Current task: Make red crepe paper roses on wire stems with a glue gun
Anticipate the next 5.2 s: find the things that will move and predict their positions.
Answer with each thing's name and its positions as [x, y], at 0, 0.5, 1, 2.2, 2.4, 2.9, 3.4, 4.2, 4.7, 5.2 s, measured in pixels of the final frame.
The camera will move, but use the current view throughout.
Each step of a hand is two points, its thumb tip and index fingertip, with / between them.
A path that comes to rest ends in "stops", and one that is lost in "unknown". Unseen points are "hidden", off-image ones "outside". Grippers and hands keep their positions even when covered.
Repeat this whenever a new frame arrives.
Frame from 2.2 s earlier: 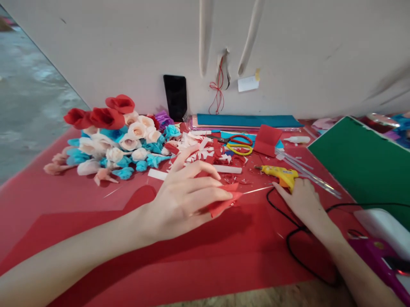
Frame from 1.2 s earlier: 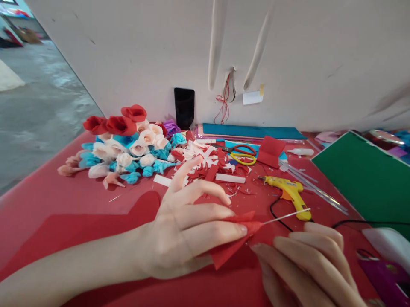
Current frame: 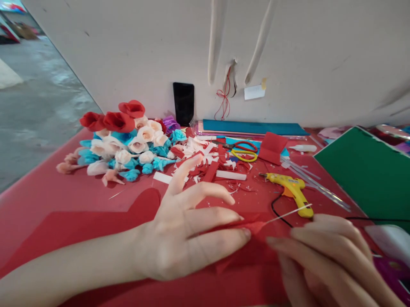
red crepe paper rose on wire stem: [240, 236] [241, 232] [239, 208] [246, 190] [245, 191] [243, 192] [237, 194] [227, 204] [230, 220] [227, 224]
left hand: [231, 230]/[244, 235] [239, 232]/[248, 235] [238, 219]/[256, 188] [243, 214]/[238, 206] [244, 214]/[242, 206] [246, 221]/[244, 209] [245, 219]/[248, 205] [249, 229]/[239, 214] [242, 241]/[245, 219] [238, 235]/[244, 226]

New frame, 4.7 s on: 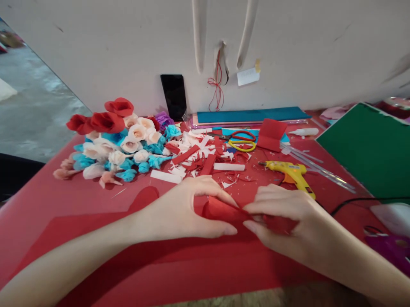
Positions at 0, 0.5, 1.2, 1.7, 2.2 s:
red crepe paper rose on wire stem: [224, 211] [222, 216] [225, 215] [220, 211] [226, 221]
left hand: [236, 232]/[239, 210] [233, 227]/[239, 216] [232, 222]/[239, 216] stops
right hand: [250, 218]/[250, 226] [249, 222]/[259, 234] [251, 220]/[246, 223] [264, 220]/[250, 219] [258, 222]/[246, 215]

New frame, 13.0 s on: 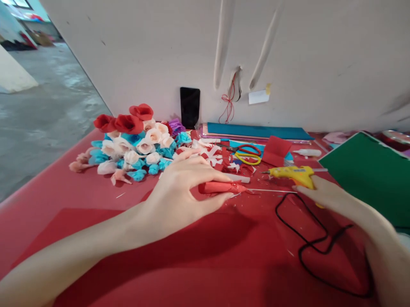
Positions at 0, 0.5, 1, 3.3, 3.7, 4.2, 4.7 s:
red crepe paper rose on wire stem: [221, 188] [223, 193] [231, 220] [232, 211] [233, 218] [261, 192] [265, 226]
left hand: [229, 190]/[236, 187] [230, 198]/[234, 193] [241, 224]/[249, 219] [242, 219]/[248, 212] [244, 222]/[251, 214] [246, 213]/[250, 202] [238, 208]/[249, 206]

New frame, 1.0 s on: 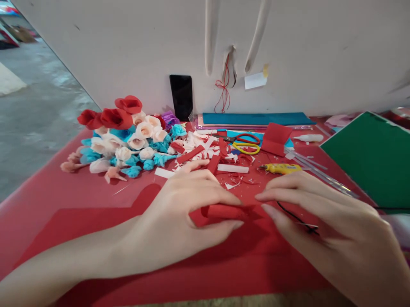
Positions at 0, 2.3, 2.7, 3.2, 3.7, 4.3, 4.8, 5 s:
red crepe paper rose on wire stem: [224, 212] [225, 203] [227, 210] [256, 181] [261, 217] [259, 225] [262, 215] [263, 206]
left hand: [235, 216]/[243, 210] [237, 210]/[242, 203] [238, 214]/[246, 204] [240, 204]/[244, 192] [232, 199]/[244, 197] [233, 202]/[244, 202] [239, 203]/[242, 197] [239, 204]/[241, 194]
right hand: [276, 205]/[265, 207] [286, 210]/[272, 202] [251, 216]/[248, 213] [244, 207]/[241, 200] [251, 201]/[244, 198] [260, 205]/[245, 202] [251, 206]/[240, 201] [249, 202]/[237, 199]

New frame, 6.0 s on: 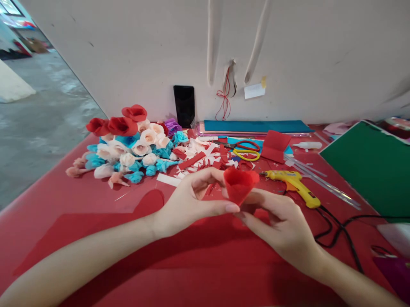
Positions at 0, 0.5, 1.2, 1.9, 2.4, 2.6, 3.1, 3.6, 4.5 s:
red crepe paper rose on wire stem: [240, 186] [228, 187] [217, 214] [213, 223] [215, 227] [214, 226] [221, 204] [221, 218] [273, 153]
left hand: [239, 211]/[233, 189] [239, 223]/[243, 204] [237, 255]/[253, 219] [240, 260]/[246, 238] [238, 236]/[254, 216] [232, 214]/[247, 214] [227, 199]/[240, 210] [232, 198]/[232, 192] [221, 174]/[213, 182]
right hand: [240, 211]/[234, 212] [237, 222]/[236, 226] [248, 225]/[244, 232] [244, 229]/[238, 227] [245, 229]/[238, 219] [243, 230]/[235, 222] [243, 216]/[242, 218] [249, 225]/[242, 223] [252, 182]/[250, 183]

